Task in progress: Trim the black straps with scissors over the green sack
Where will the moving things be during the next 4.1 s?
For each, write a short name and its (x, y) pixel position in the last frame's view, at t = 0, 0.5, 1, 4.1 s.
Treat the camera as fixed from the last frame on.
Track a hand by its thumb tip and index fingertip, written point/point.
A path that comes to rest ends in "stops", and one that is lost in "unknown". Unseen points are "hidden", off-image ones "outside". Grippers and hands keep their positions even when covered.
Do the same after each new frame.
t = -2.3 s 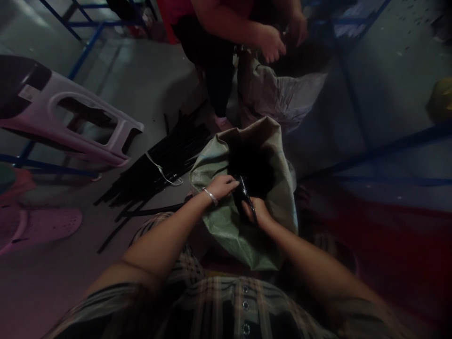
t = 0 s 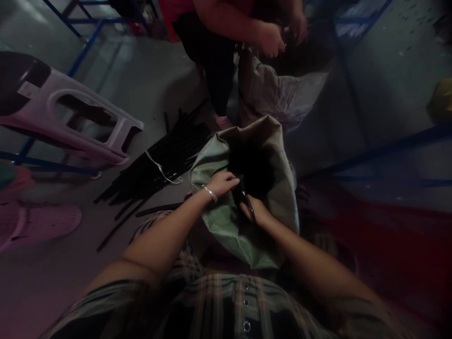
black-handled scissors: (247, 200) (247, 200) (243, 198) (347, 232)
black strap: (238, 178) (239, 182) (236, 181) (193, 189)
green woven sack: (246, 191) (246, 191) (246, 191) (258, 215)
left hand: (240, 181)/(237, 185) (241, 185)/(237, 189) (241, 183)/(235, 189) (199, 207)/(200, 199)
right hand: (242, 205)/(242, 204) (242, 205)/(244, 208) (240, 207)/(243, 212) (329, 226)/(331, 226)

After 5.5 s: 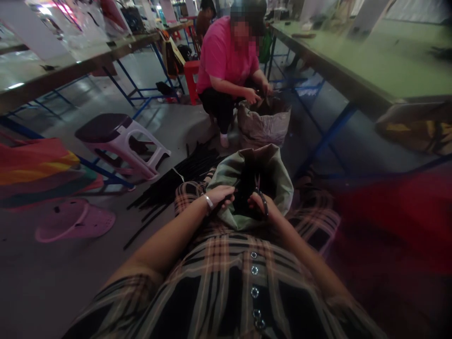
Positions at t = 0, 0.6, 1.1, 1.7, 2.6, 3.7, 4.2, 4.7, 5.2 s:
black-handled scissors: (259, 193) (252, 203) (253, 207) stops
black strap: (230, 198) (244, 192) (246, 195) (243, 197) (246, 198) (244, 197) stops
left hand: (238, 187)/(235, 192) (244, 194)/(247, 193) (246, 197)/(248, 196) (244, 199)/(245, 199) (247, 199)/(245, 203) (244, 198)/(244, 199) (244, 199)/(244, 200) (238, 201)/(239, 200) (237, 200)/(238, 200)
right hand: (254, 193)/(251, 198) (246, 204)/(247, 212) (247, 208)/(248, 216) (248, 216)/(248, 221) (247, 214)/(245, 217) (244, 217)/(243, 216) (246, 216)/(244, 218) (247, 214)/(248, 219) (247, 214)/(248, 219)

